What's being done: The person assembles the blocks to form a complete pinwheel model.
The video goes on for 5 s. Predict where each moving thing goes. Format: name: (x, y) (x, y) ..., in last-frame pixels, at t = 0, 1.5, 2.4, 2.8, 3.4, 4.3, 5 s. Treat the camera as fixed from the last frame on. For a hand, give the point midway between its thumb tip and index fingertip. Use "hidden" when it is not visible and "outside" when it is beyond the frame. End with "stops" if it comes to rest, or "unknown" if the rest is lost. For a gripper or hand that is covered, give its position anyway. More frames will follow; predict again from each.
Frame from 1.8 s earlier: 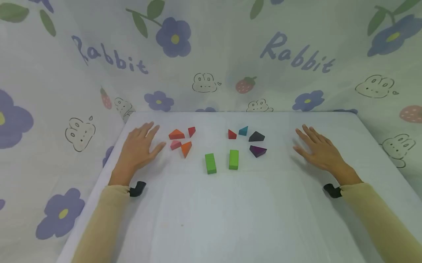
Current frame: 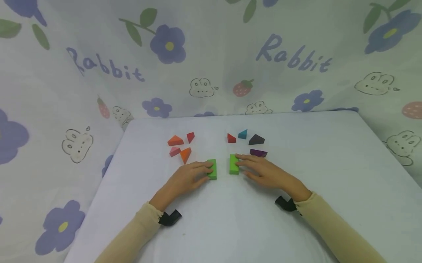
green rectangular block: (212, 169) (222, 183) (224, 183) (225, 183) (225, 183) stops
green rectangular block: (234, 164) (234, 163) (232, 162) (229, 163) (226, 165) stops
left hand: (207, 177) (214, 192) (216, 190) (217, 191) (217, 190) (217, 193) (218, 194)
right hand: (237, 171) (237, 171) (234, 171) (233, 172) (231, 175) stops

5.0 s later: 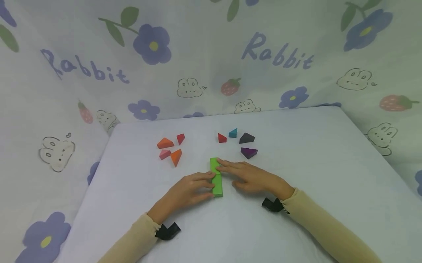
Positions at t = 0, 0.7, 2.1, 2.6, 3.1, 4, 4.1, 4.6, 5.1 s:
small red triangular block: (222, 138) (220, 138) (213, 149) (212, 153) stops
right hand: (222, 177) (222, 145) (216, 153) (215, 157) (216, 159) (216, 162) (217, 162) (231, 147) (252, 155)

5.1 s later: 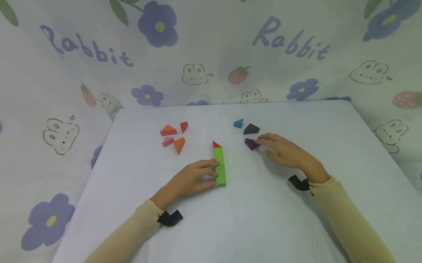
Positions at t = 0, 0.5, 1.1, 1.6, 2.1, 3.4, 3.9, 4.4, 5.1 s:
purple triangular block: (252, 144) (245, 141) (234, 140) (225, 138) (222, 139) hidden (220, 142) stops
right hand: (258, 147) (249, 150) (239, 149) (228, 145) (226, 147) unknown

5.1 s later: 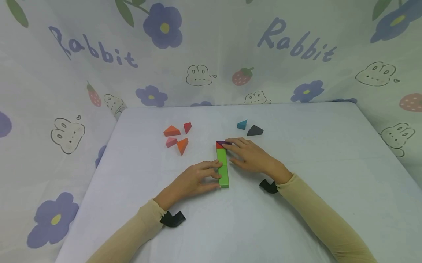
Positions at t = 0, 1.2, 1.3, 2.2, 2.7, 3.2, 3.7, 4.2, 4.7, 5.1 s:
small teal triangular block: (242, 125) (242, 125) (242, 125) (241, 126) (236, 128) (231, 131) (226, 134) (222, 138) stops
right hand: (222, 153) (220, 154) (221, 154) (240, 130) (237, 132) (231, 136) (225, 140) (222, 143) stops

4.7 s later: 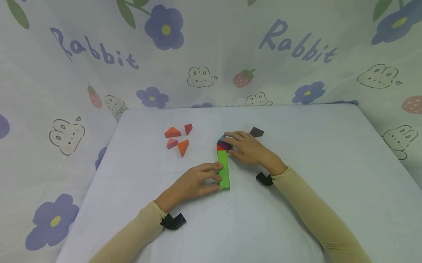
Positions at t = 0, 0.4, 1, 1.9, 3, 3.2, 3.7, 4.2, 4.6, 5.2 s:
black triangular block: (256, 132) (256, 132) (256, 132) (256, 132) (253, 132) (251, 131) (244, 132) (238, 131) (232, 132) (229, 130)

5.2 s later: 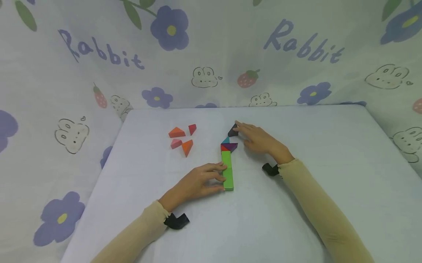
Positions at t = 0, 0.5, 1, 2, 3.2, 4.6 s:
black triangular block: (233, 131) (230, 129) (228, 130) (224, 134) stops
left hand: (220, 188) (220, 188) (220, 187) (220, 187) (220, 187) (208, 161)
right hand: (236, 135) (230, 136) (226, 136) (221, 143) stops

